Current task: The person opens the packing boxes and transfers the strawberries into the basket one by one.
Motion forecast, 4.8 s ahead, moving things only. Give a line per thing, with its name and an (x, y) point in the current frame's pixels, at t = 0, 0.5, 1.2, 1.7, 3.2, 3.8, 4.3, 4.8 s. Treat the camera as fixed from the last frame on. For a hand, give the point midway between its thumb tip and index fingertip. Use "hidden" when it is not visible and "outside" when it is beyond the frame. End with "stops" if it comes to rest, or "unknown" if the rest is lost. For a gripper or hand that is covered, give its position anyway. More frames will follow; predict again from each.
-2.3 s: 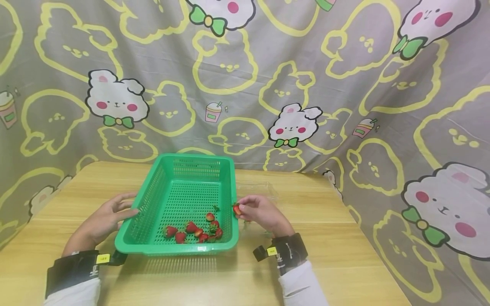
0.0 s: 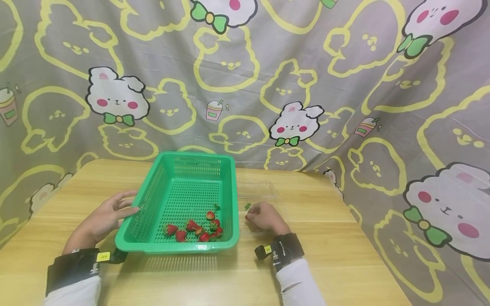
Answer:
red strawberry with green stem: (249, 216) (248, 214) (247, 213) (246, 210) (239, 206) (225, 212) (216, 230) (216, 230)
right hand: (247, 218) (247, 215) (248, 212) (247, 210) (241, 206) (237, 207) (257, 207) (259, 221)

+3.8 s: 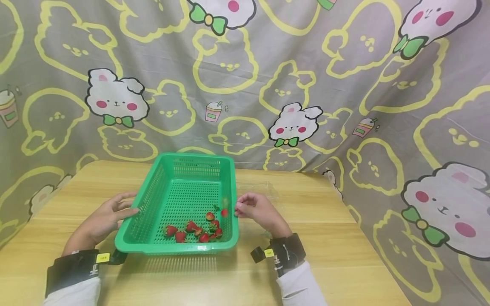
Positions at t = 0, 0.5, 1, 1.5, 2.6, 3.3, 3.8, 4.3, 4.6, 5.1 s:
red strawberry with green stem: (224, 212) (215, 230) stops
red strawberry with green leaves: hidden (275, 235) (275, 235) (258, 228) (255, 225) (254, 220) (252, 217) (251, 216) (249, 215) (247, 213)
right hand: (236, 208) (256, 208) (259, 222) (256, 219) (255, 228) (254, 221) (253, 219) (251, 217) (249, 215) (247, 212)

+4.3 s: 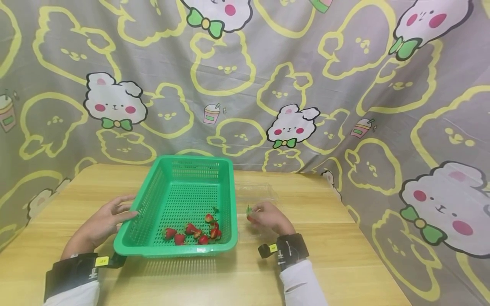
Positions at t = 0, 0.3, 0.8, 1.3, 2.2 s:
red strawberry with green leaves: (250, 218) (248, 217) (246, 214) (243, 211) (233, 213)
right hand: (250, 218) (249, 217) (246, 213) (244, 212) (233, 213)

